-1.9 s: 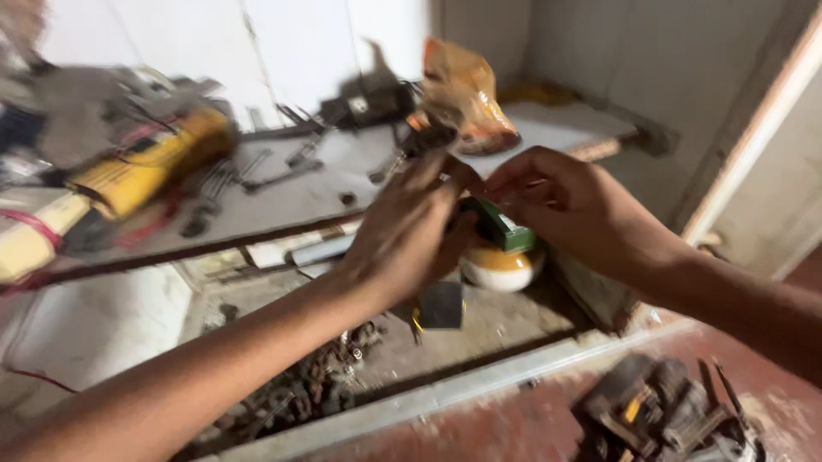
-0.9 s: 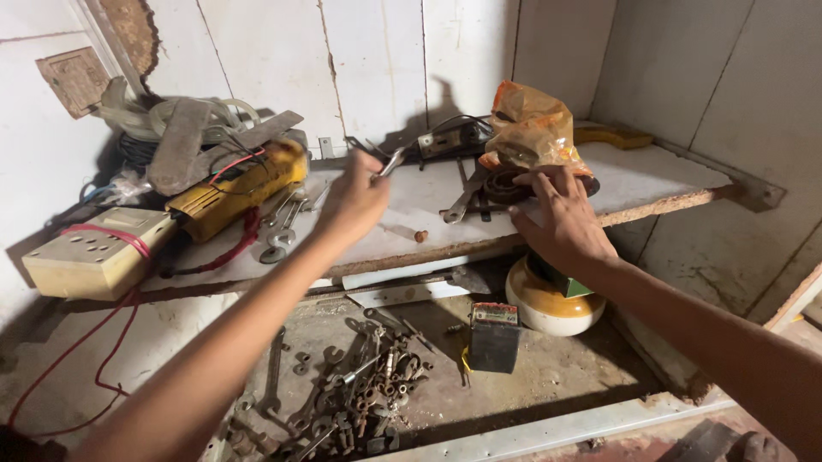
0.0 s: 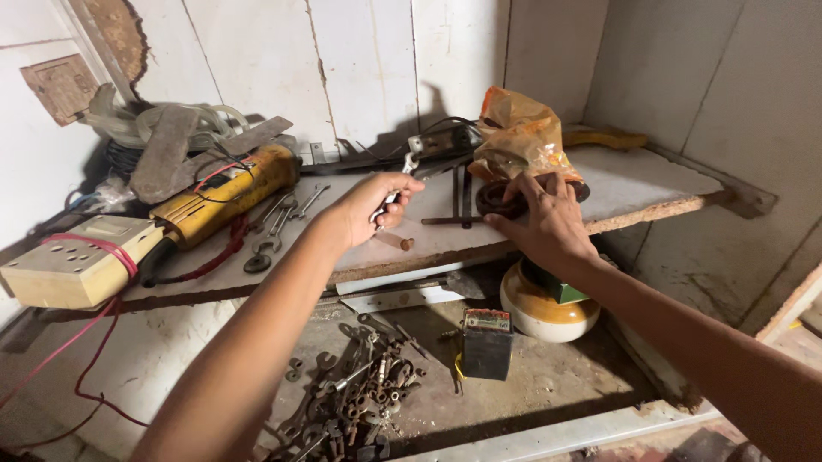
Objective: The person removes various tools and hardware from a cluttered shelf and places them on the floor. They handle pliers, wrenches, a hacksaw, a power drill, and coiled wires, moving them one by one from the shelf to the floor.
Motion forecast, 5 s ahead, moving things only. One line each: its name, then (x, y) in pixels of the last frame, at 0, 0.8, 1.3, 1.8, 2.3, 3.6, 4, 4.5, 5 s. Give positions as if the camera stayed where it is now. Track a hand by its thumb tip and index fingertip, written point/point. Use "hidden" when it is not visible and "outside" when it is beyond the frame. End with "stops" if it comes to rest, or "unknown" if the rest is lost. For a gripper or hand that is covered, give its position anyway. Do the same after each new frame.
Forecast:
small silver wrench: (396, 190) (406, 215) (716, 397) outside hidden hidden hidden hidden hidden
long flat metal bar: hidden (461, 158) (800, 347) outside outside outside stops
rusty bearing ring: (501, 199) (545, 176) outside outside outside hidden hidden hidden hidden
orange plastic bag: (524, 136) (524, 136) (524, 136) (524, 136) (524, 136) (524, 136) (520, 128) (520, 129) (557, 107)
left hand: (419, 188)/(401, 194) (434, 218)/(403, 262) (726, 405)/(666, 408) outside outside (507, 216)/(504, 194) (488, 218)/(458, 185) (474, 225)/(464, 206) (481, 216)/(468, 181)
right hand: (489, 222)/(512, 194) (548, 196)/(564, 184) outside outside outside (588, 297)/(580, 265) (521, 179)/(573, 128) (500, 173)/(553, 142) (531, 157)/(602, 114)

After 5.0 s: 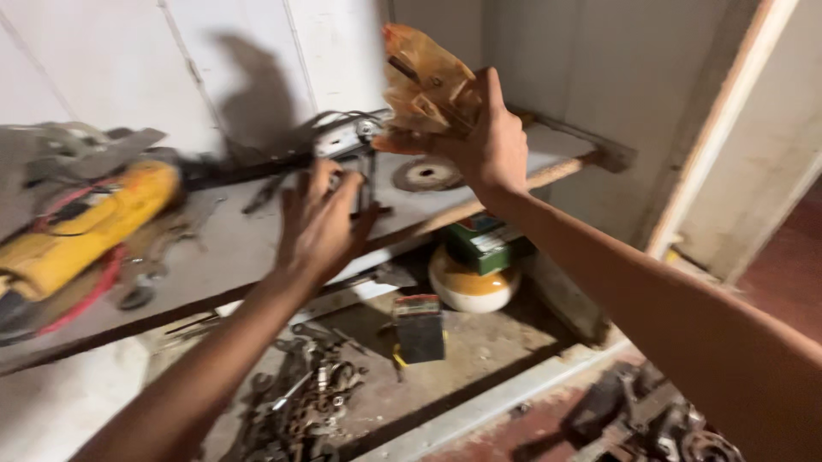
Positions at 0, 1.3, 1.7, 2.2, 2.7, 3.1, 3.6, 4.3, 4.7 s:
orange plastic bag: (430, 92) outside outside outside (797, 366) (763, 364) stops
left hand: (377, 208)/(359, 176) outside outside (813, 350)/outside (714, 313)/(729, 350) (689, 337)/(676, 348) (649, 321)/(634, 326) (686, 331)/(668, 328) (677, 333)/(659, 338)
right hand: (412, 144)/(468, 95) outside outside outside outside outside outside outside outside

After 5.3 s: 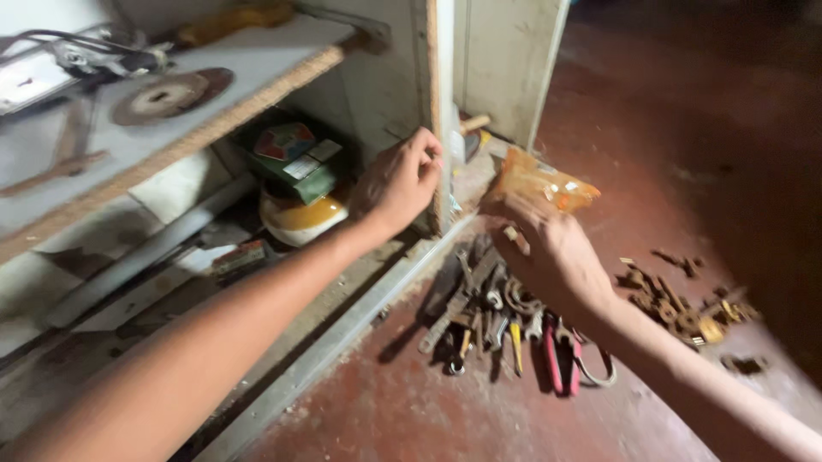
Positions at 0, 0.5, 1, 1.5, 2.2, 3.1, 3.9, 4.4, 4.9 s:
round grinding discs: (169, 96) (169, 96) (169, 96) (187, 88) (169, 43) (396, 140) (520, 279) (509, 272) (498, 264)
short steel rod tool: hidden outside outside outside outside (61, 119) (458, 287) (434, 267) (434, 267)
left hand: (438, 163)/(432, 152) (20, 160)/outside outside outside outside (28, 149)/(61, 189) (452, 318)/(456, 314) (402, 289)/(405, 281) (50, 174)/(25, 157)
right hand: (496, 238)/(490, 212) (195, 139)/(171, 76) (54, 163)/(79, 124) (170, 127)/(197, 53) (137, 73)/(181, 15) (400, 129)/(395, 120) (511, 306)/(540, 254) (455, 261)/(461, 215) (181, 177)/(172, 132)

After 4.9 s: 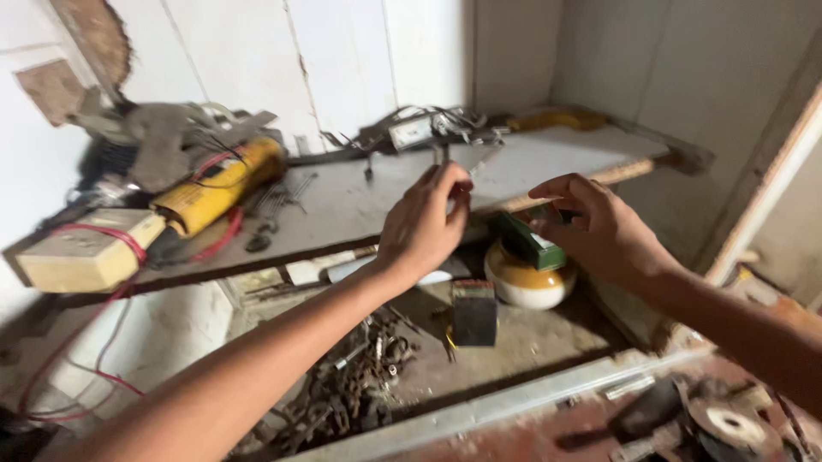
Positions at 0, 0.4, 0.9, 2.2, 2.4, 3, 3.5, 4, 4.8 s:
silver door lock plate: (421, 130) (421, 130) (421, 130) (411, 162) (414, 147) (686, 206) (794, 439) outside (812, 416)
bent metal strap bracket: (379, 128) (379, 128) (379, 128) (414, 140) (425, 124) (696, 187) (733, 364) (711, 380) hidden
left hand: (463, 198)/(458, 185) (389, 171)/(368, 157) (403, 125)/(370, 113) (409, 159)/(401, 173) (406, 137)/(403, 155) (693, 207)/(668, 235) (742, 400)/(698, 385) (715, 402)/(684, 397) (646, 320)/(641, 304)
right hand: (537, 228)/(538, 195) (461, 172)/(470, 150) (468, 167)/(472, 160) (466, 165)/(477, 152) (481, 153)/(488, 144) (685, 213)/(679, 219) (788, 456)/(821, 446) (815, 438)/outside (740, 330)/(735, 312)

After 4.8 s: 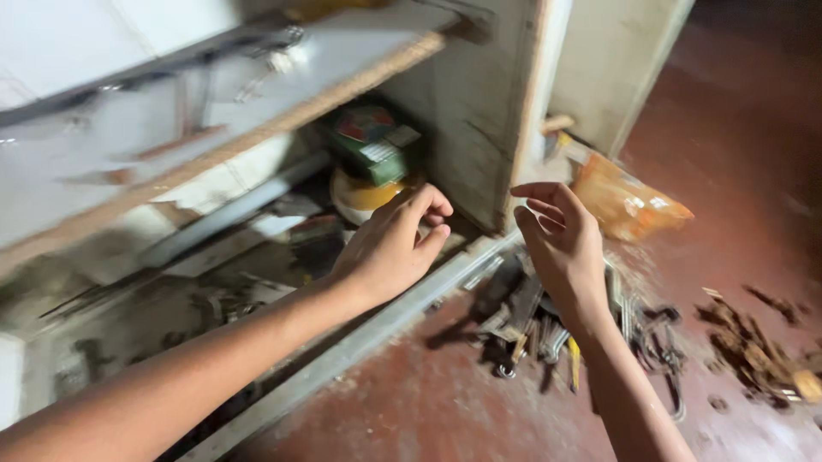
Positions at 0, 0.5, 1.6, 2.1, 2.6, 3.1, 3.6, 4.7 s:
rusty T-handle wrench: (181, 118) (181, 118) (174, 83) (219, 124) (146, 138) (173, 141) (311, 116) (531, 267)
thin hacksaw blade: (203, 103) (203, 103) (203, 103) (203, 103) (203, 103) (209, 112) (463, 177) (658, 324)
left hand: (443, 229)/(436, 213) (162, 106)/(143, 103) (180, 123)/(176, 133) (192, 161)/(212, 158) (144, 170)/(121, 188) (178, 165)/(142, 188) (289, 151)/(288, 178) (548, 270)/(535, 272)
right hand: (520, 213)/(516, 196) (274, 193)/(245, 109) (279, 182)/(260, 118) (285, 187)/(260, 123) (278, 195)/(269, 123) (225, 174)/(215, 162) (533, 208)/(535, 201) (708, 401)/(696, 399)

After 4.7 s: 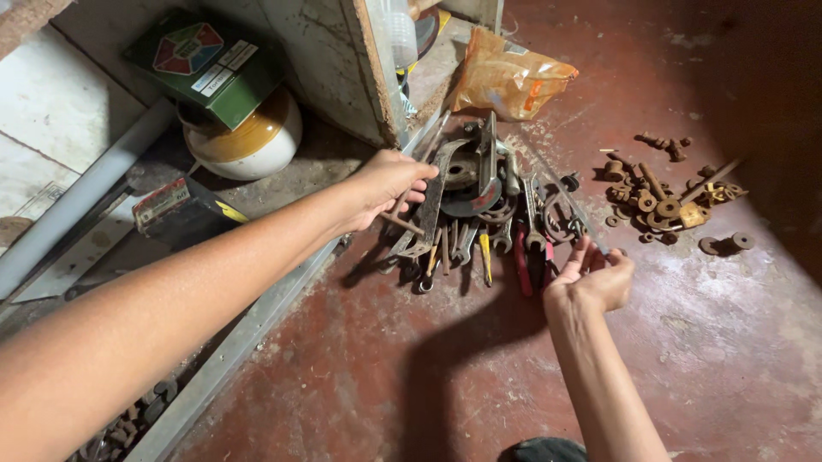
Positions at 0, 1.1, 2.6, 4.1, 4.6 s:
thin hacksaw blade: (563, 193) (510, 181) (510, 181) hidden hidden
shiny metal latch piece: outside outside (320, 40) hidden hidden
left hand: (433, 171)/(426, 177) outside (220, 67)/(215, 62) outside outside
right hand: (620, 254)/(609, 256) (22, 129)/outside (316, 52)/(290, 58) outside outside

